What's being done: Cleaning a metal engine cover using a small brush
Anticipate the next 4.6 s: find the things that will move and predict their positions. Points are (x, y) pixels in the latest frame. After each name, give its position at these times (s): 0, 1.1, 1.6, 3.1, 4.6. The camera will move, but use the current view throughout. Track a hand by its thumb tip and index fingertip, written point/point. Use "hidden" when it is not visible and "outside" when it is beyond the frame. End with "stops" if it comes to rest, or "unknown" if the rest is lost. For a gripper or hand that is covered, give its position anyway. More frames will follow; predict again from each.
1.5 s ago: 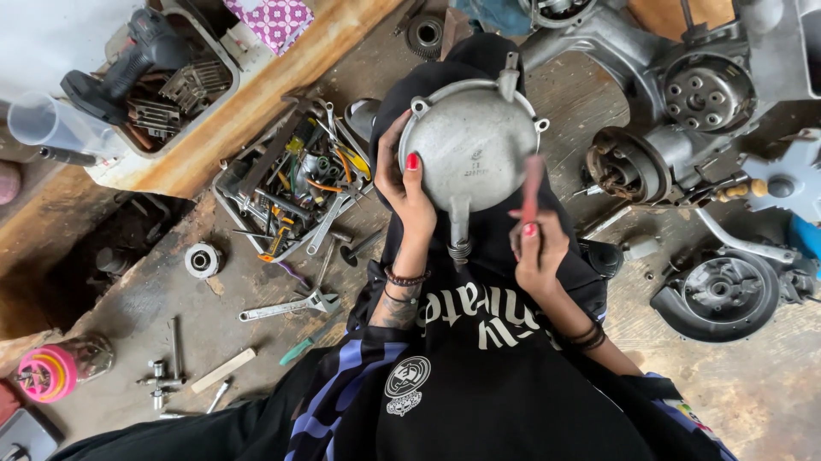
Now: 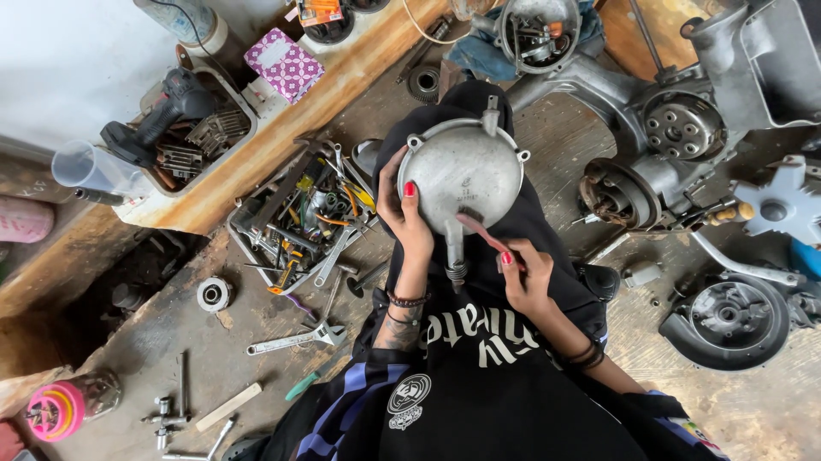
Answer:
small pink brush: (489, 238) (491, 237) (507, 228) (494, 235) (495, 240)

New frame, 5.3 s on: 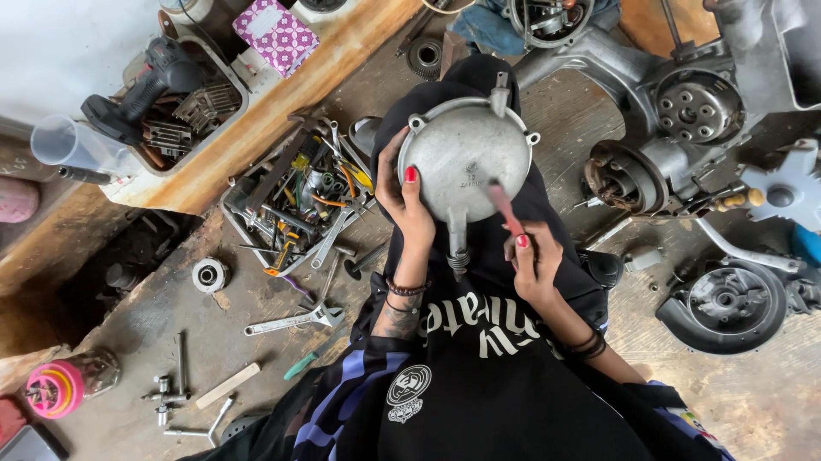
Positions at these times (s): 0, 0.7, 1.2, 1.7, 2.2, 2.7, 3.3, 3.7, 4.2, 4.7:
small pink brush: (511, 218) (510, 219) (490, 230) (492, 231) (505, 232) (489, 236) (497, 232) (495, 231) (506, 229) (496, 232)
right hand: (525, 236)/(506, 230) (522, 238)/(505, 232) (511, 241)/(500, 238) (511, 244)/(499, 240) (516, 244)/(513, 240) (506, 247)/(506, 244) (514, 243)/(502, 242) (514, 245)/(503, 243) (520, 241)/(504, 240) (514, 244)/(502, 242)

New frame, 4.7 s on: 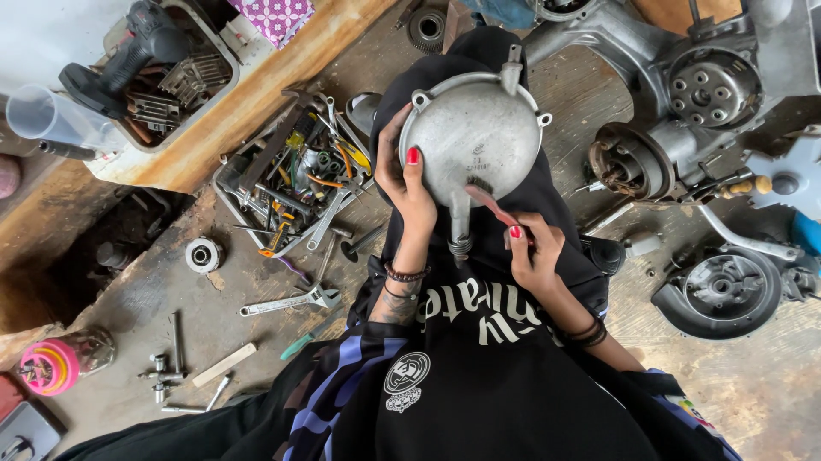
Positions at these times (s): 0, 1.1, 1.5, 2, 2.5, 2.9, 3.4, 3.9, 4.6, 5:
small pink brush: (499, 213) (500, 213) (501, 213) (501, 215) (499, 215) (499, 215) (500, 215) (506, 215) (498, 223) (516, 210)

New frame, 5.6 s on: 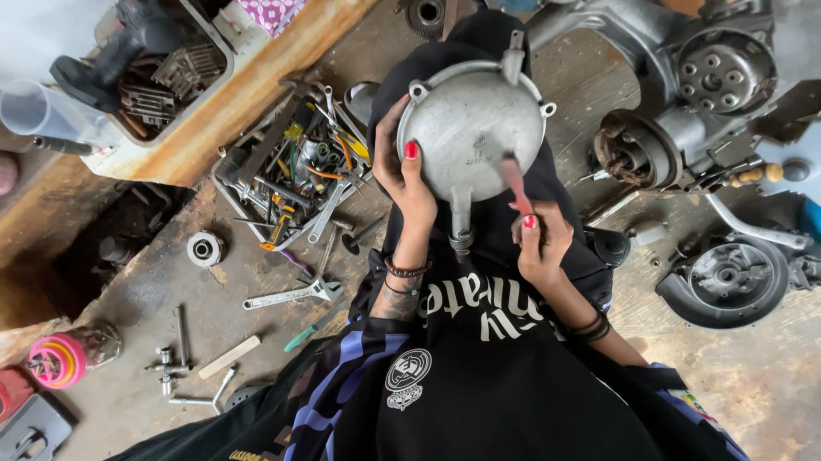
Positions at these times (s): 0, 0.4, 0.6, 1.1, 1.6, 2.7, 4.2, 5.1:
small pink brush: (521, 197) (499, 204) (536, 181) (490, 207) (494, 201) (484, 202) (501, 191) (491, 196)
right hand: (531, 215)/(511, 209) (515, 217)/(502, 212) (544, 207)/(519, 200) (511, 218)/(500, 217) (515, 216)/(504, 213) (508, 214)/(500, 211) (522, 208)/(508, 206) (514, 212)/(502, 206)

